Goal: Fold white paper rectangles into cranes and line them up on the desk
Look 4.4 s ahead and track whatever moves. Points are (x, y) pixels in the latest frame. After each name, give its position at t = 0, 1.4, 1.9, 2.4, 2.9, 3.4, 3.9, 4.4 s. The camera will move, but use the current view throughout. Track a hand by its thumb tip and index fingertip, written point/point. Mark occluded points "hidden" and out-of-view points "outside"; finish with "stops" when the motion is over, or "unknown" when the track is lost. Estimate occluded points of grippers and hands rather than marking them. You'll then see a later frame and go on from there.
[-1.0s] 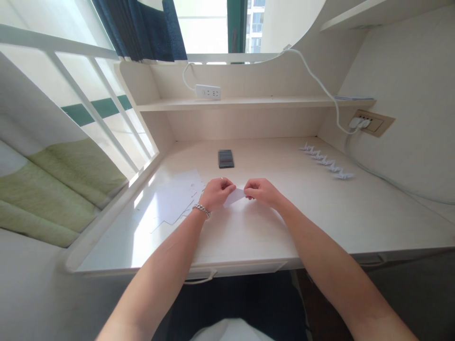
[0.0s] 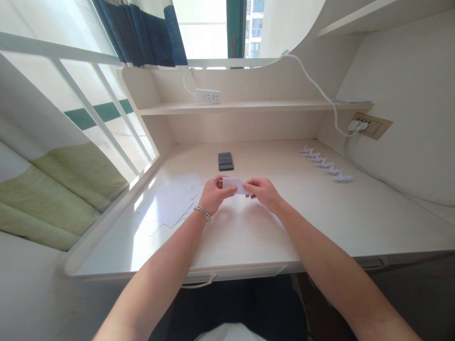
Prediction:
folded white paper: (235, 186) (237, 186) (240, 185) (239, 189) (235, 193) (235, 197) stops
left hand: (239, 189)/(231, 181) (234, 186)/(237, 185) (236, 185)/(234, 186) (233, 187)/(230, 190) (234, 190)/(233, 188) (234, 191)/(235, 190) (234, 186)/(233, 182) (236, 187)/(232, 182)
right hand: (243, 186)/(244, 190) (240, 183)/(242, 187) (237, 193)/(237, 192) (246, 172)/(240, 185) (240, 188)/(236, 187) (238, 187)/(236, 188) (236, 189)/(237, 188) (234, 191)/(235, 189)

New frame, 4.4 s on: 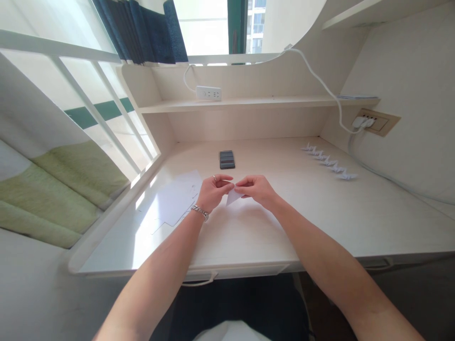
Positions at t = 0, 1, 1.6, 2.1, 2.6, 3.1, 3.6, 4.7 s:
folded white paper: (233, 195) (233, 185) (231, 182) (230, 182) (230, 182) (231, 185) (233, 188) (225, 186)
left hand: (236, 185)/(232, 180) (239, 189)/(234, 181) (236, 185)/(230, 178) (236, 185)/(230, 178) (235, 184)/(229, 178) (238, 188)/(232, 181) (241, 192)/(236, 185) (225, 178)/(222, 184)
right hand: (234, 189)/(236, 187) (234, 185)/(237, 184) (236, 186)/(237, 180) (237, 185)/(238, 181) (242, 175)/(242, 177) (237, 185)/(237, 185) (237, 186)/(239, 191) (241, 186)/(245, 190)

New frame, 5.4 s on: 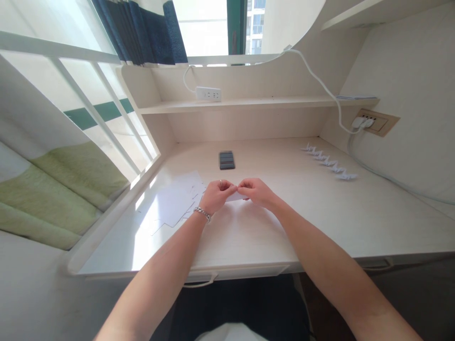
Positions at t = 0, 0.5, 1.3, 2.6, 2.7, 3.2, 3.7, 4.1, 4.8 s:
folded white paper: (236, 196) (225, 187) (242, 193) (239, 190) (237, 185) (235, 180) (235, 182) (233, 182) (232, 179)
left hand: (238, 187)/(234, 192) (226, 178)/(223, 182) (232, 191)/(234, 192) (238, 187)/(235, 192) (236, 185)/(234, 189) (238, 187)/(235, 190) (237, 185)/(233, 186) (235, 184)/(233, 180) (233, 179)/(234, 178)
right hand: (239, 190)/(239, 193) (245, 183)/(246, 185) (245, 181)/(248, 185) (240, 180)/(242, 184) (237, 184)/(238, 187) (237, 185)/(238, 186) (237, 185)/(238, 185) (237, 183)/(235, 182) (236, 184)/(236, 182)

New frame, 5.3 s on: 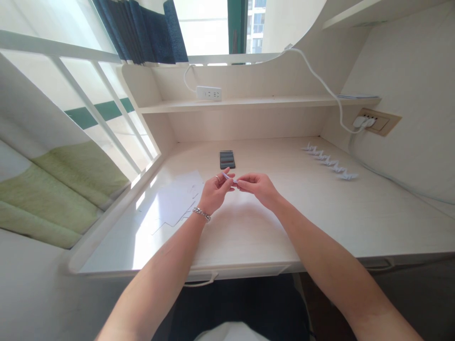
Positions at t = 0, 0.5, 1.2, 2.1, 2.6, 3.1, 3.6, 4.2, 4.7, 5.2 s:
folded white paper: (232, 181) (231, 181) (231, 180) (231, 180) (232, 181) (232, 183) (237, 183) (240, 182) stops
left hand: (234, 179)/(232, 170) (233, 179)/(230, 169) (234, 179)/(227, 166) (237, 183)/(227, 166) (237, 184)/(228, 166) (239, 188)/(234, 170) (241, 190)/(235, 170) (231, 176)/(234, 175) (234, 181)/(235, 179) (235, 182)/(235, 181)
right hand: (237, 182)/(237, 182) (237, 182)/(236, 182) (236, 183)/(235, 182) (237, 181)/(235, 181) (237, 181)/(235, 181) (236, 184)/(234, 184) (241, 182)/(238, 184) (241, 181)/(237, 180) (243, 183)/(236, 180) (247, 184)/(237, 180)

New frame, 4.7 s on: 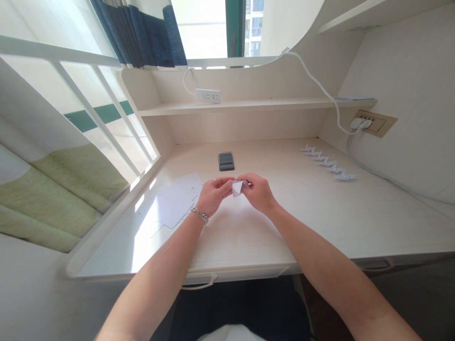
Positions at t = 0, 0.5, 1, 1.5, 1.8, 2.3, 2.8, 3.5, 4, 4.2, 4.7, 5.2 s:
right hand: (242, 185)/(235, 181) (246, 186)/(236, 182) (243, 185)/(235, 183) (240, 186)/(238, 176) (240, 186)/(237, 180) (239, 187)/(236, 178) (236, 187)/(237, 178) (239, 179)/(238, 173) (239, 179)/(236, 173) (238, 179)/(237, 173) (237, 181)/(237, 175) (238, 179)/(241, 174)

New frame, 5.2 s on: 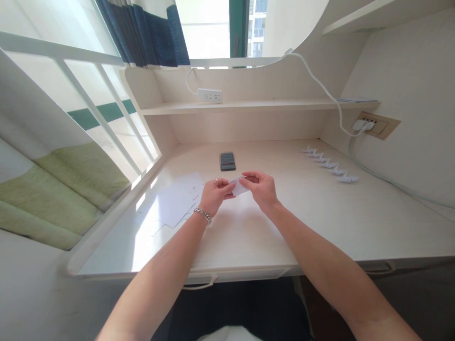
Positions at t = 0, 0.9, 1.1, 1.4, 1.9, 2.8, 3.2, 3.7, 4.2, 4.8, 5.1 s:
folded white paper: (240, 187) (242, 180) (242, 179) (241, 179) (238, 183) (238, 178) stops
left hand: (237, 184)/(233, 187) (242, 187)/(240, 194) (241, 187)/(239, 193) (242, 188)/(239, 194) (235, 181)/(231, 186) (239, 185)/(235, 192) (239, 184)/(235, 192) (232, 184)/(230, 193) (237, 186)/(233, 195) (238, 187)/(233, 192) (236, 183)/(230, 189)
right hand: (239, 179)/(242, 175) (245, 175)/(248, 171) (241, 179)/(244, 174) (241, 180)/(245, 173) (237, 185)/(240, 177) (237, 185)/(240, 175) (238, 186)/(242, 175) (244, 179)/(248, 173) (237, 187)/(240, 178) (237, 189)/(240, 180) (236, 187)/(240, 184)

